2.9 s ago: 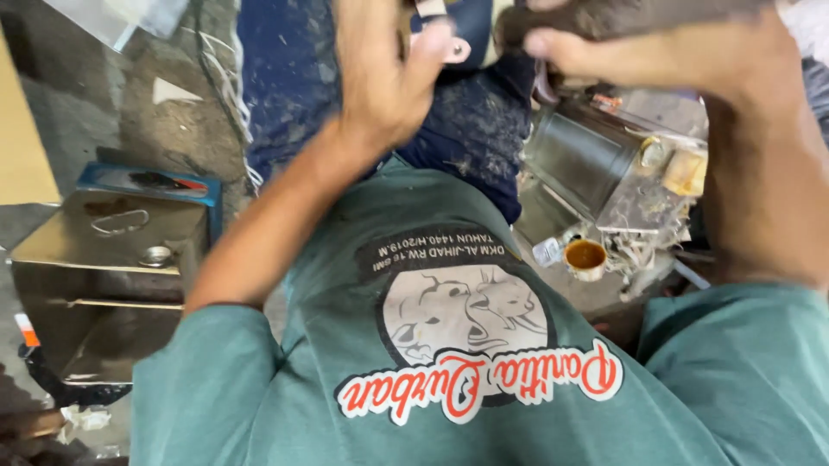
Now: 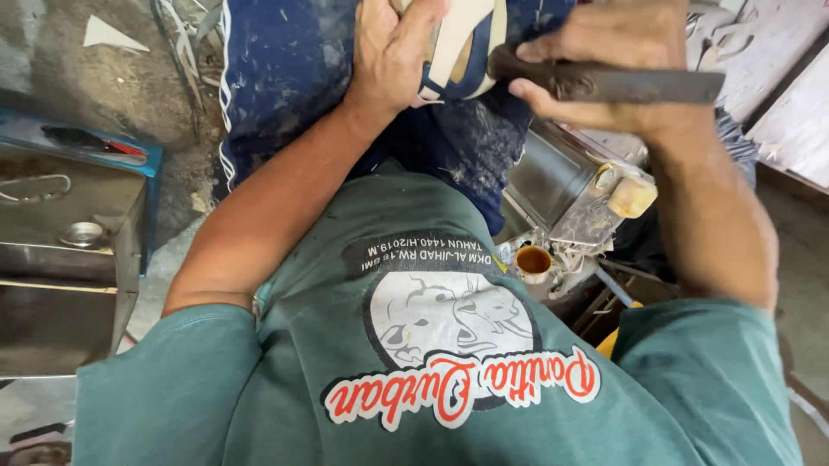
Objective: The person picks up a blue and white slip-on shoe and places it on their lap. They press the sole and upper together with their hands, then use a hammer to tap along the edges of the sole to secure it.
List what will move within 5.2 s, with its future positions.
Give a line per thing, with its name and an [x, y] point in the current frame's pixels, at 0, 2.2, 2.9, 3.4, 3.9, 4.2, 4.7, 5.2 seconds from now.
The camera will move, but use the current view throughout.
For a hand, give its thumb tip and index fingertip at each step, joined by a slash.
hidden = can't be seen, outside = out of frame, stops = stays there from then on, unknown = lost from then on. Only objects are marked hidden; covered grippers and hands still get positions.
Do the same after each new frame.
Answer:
cream, blue and pink shoe on a wooden last: hidden hidden hidden [436, 96] [437, 88] [437, 79] [439, 78] [444, 80]
hammer with dark metal head and wooden handle: [589, 83] [543, 161] [541, 151] [544, 161] [558, 125] [560, 139] [579, 100] [564, 144]
right hand: [508, 83]/[531, 63] [482, 151]/[493, 137] [485, 137]/[499, 126] [498, 137]/[511, 117] [498, 115]/[511, 101] [514, 115]/[523, 96] [507, 88]/[522, 78] [516, 112]/[528, 93]

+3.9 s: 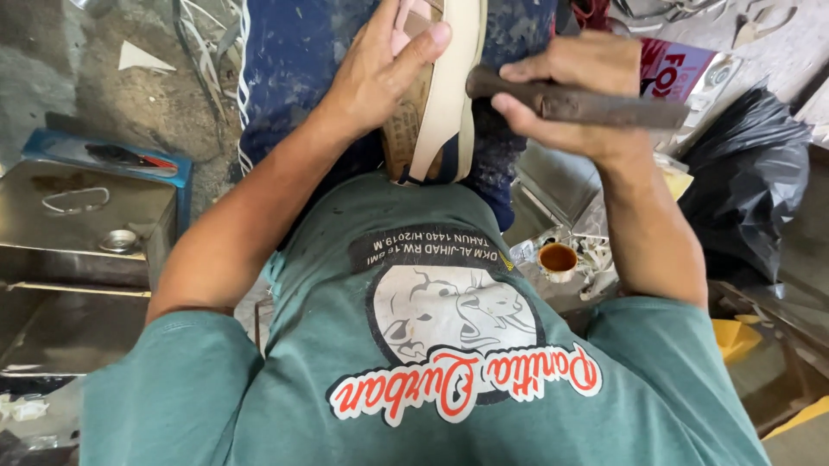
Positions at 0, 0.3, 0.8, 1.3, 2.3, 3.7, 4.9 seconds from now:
cream, blue and pink shoe on a wooden last: [438, 75] [438, 66] [439, 64] [443, 65] [439, 58] [441, 37] [440, 27]
hammer with dark metal head and wooden handle: [563, 104] [567, 118] [583, 75] [571, 123] [589, 86] [626, 46] outside
left hand: [443, 34]/outside [440, 33]/outside [448, 30]/outside [450, 13]/outside outside outside outside
right hand: [500, 97]/[515, 83] [517, 96]/[526, 77] [507, 68]/[524, 57] [519, 92]/[531, 73] [512, 78]/[533, 56] [553, 27]/[571, 2] outside

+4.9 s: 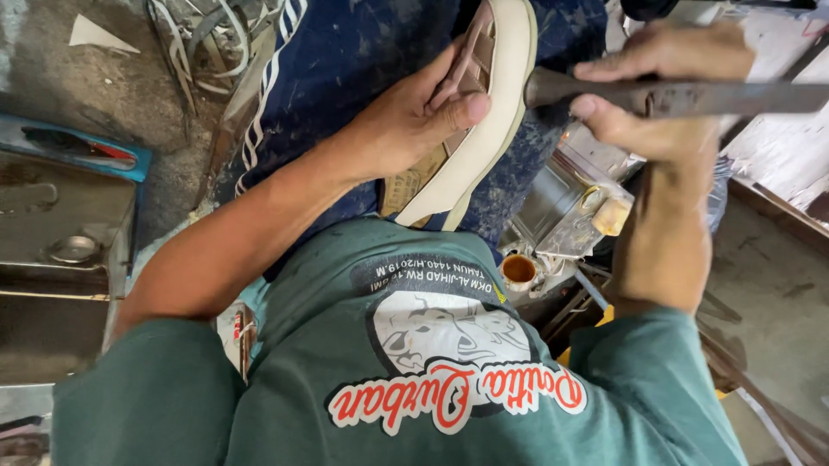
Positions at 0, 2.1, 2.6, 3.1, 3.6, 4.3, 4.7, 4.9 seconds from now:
cream, blue and pink shoe on a wooden last: [469, 119] [498, 131] [506, 78] [520, 70] [501, 92] [476, 113] [476, 83] [484, 107]
hammer with dark metal head and wooden handle: [667, 98] hidden [652, 200] [632, 201] [650, 217] [702, 184] [613, 219] [602, 238]
left hand: [482, 106]/[490, 28] [509, 198]/[513, 36] [541, 127]/[558, 15] [532, 107]/[550, 36] [516, 126]/[559, 37] [497, 203]/[456, 64] [475, 41]/outside [479, 53]/[450, 30]

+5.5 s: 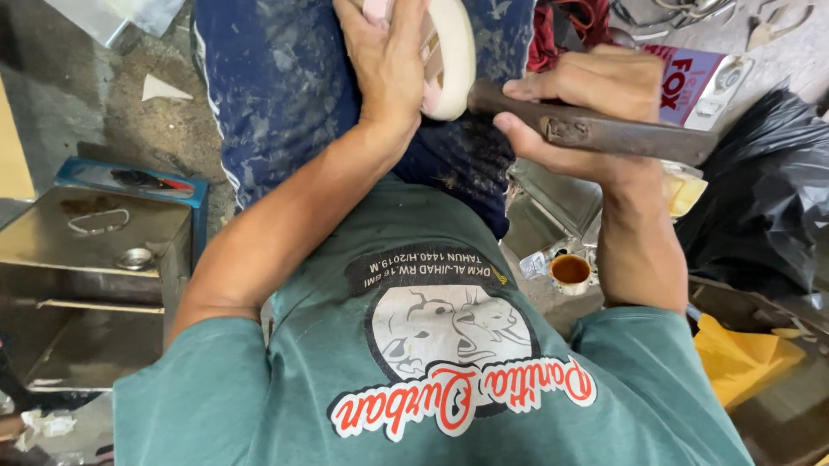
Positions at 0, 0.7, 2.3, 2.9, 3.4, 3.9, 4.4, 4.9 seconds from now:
cream, blue and pink shoe on a wooden last: [435, 52] [431, 56] [410, 68] [405, 68] [404, 71] [402, 62] [401, 59] [375, 27]
hammer with dark metal head and wooden handle: [580, 131] [580, 113] [560, 39] [580, 44] [579, 60] [572, 66] [574, 92] [685, 79]
left hand: outside [414, 17]/outside [420, 95]/[420, 136] [407, 91]/[413, 67] [406, 91]/[412, 77] [403, 90]/[408, 57] [404, 92]/[412, 90] [403, 82]/[375, 21]
right hand: [496, 111]/[513, 97] [509, 103]/[520, 89] [503, 43]/[496, 34] [552, 60]/[535, 70] [552, 76]/[540, 84] [544, 82]/[536, 103] [545, 108]/[540, 137] [653, 79]/[642, 96]

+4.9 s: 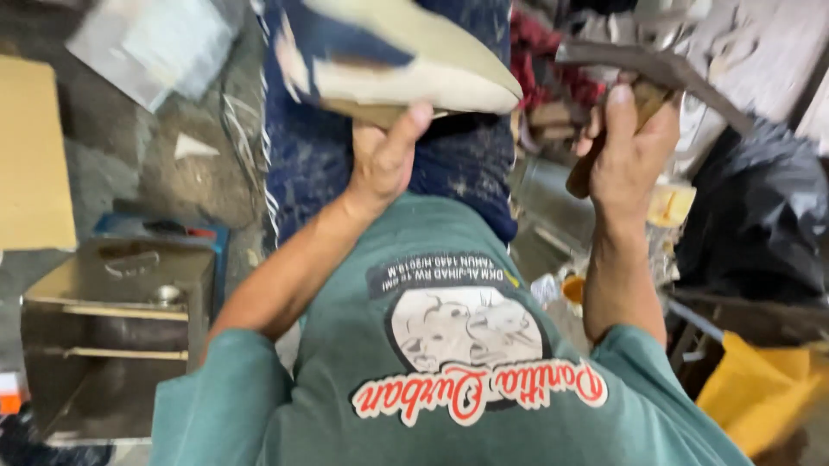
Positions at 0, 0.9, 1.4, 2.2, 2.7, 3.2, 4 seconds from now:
cream, blue and pink shoe on a wooden last: [395, 62] [393, 50] [396, 54] [405, 32] [407, 30] [485, 104] [498, 101]
hammer with dark metal head and wooden handle: [648, 78] [567, 18] [569, 75] [648, 60] [630, 43] [667, 73] [595, 38]
left hand: [419, 103]/[395, 59] [391, 79]/[361, 40] [399, 87]/[399, 71] [470, 63]/[455, 11] [470, 63]/[461, 8] [512, 109]/[494, 54] [542, 100]/[532, 60]
right hand: [622, 80]/[617, 96] [528, 31]/[536, 58] [543, 95]/[543, 73] [590, 52]/[583, 114] [604, 52]/[594, 83] [640, 67]/[620, 89] [636, 41]/[653, 73]

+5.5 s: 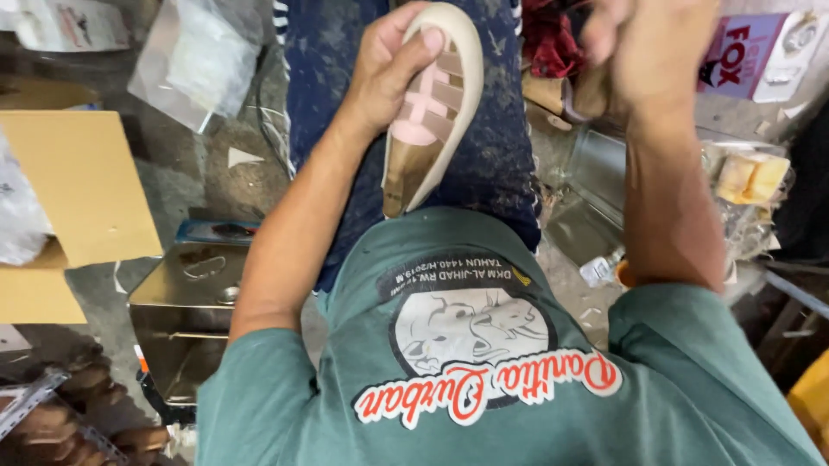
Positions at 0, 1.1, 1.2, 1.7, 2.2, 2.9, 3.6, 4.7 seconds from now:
cream, blue and pink shoe on a wooden last: [434, 104] [424, 115] [424, 101] [400, 111] [397, 103] [399, 80] [409, 82] [415, 77]
hammer with dark metal head and wooden handle: hidden [561, 77] [582, 64] [603, 86] [524, 8] [574, 23] outside [610, 31]
left hand: [439, 42]/[453, 30] [424, 35]/[434, 28] [415, 76]/[408, 24] [411, 153]/[359, 89] [408, 155]/[360, 92] [393, 106]/[374, 69] [391, 97]/[391, 78] [388, 81]/[373, 53]

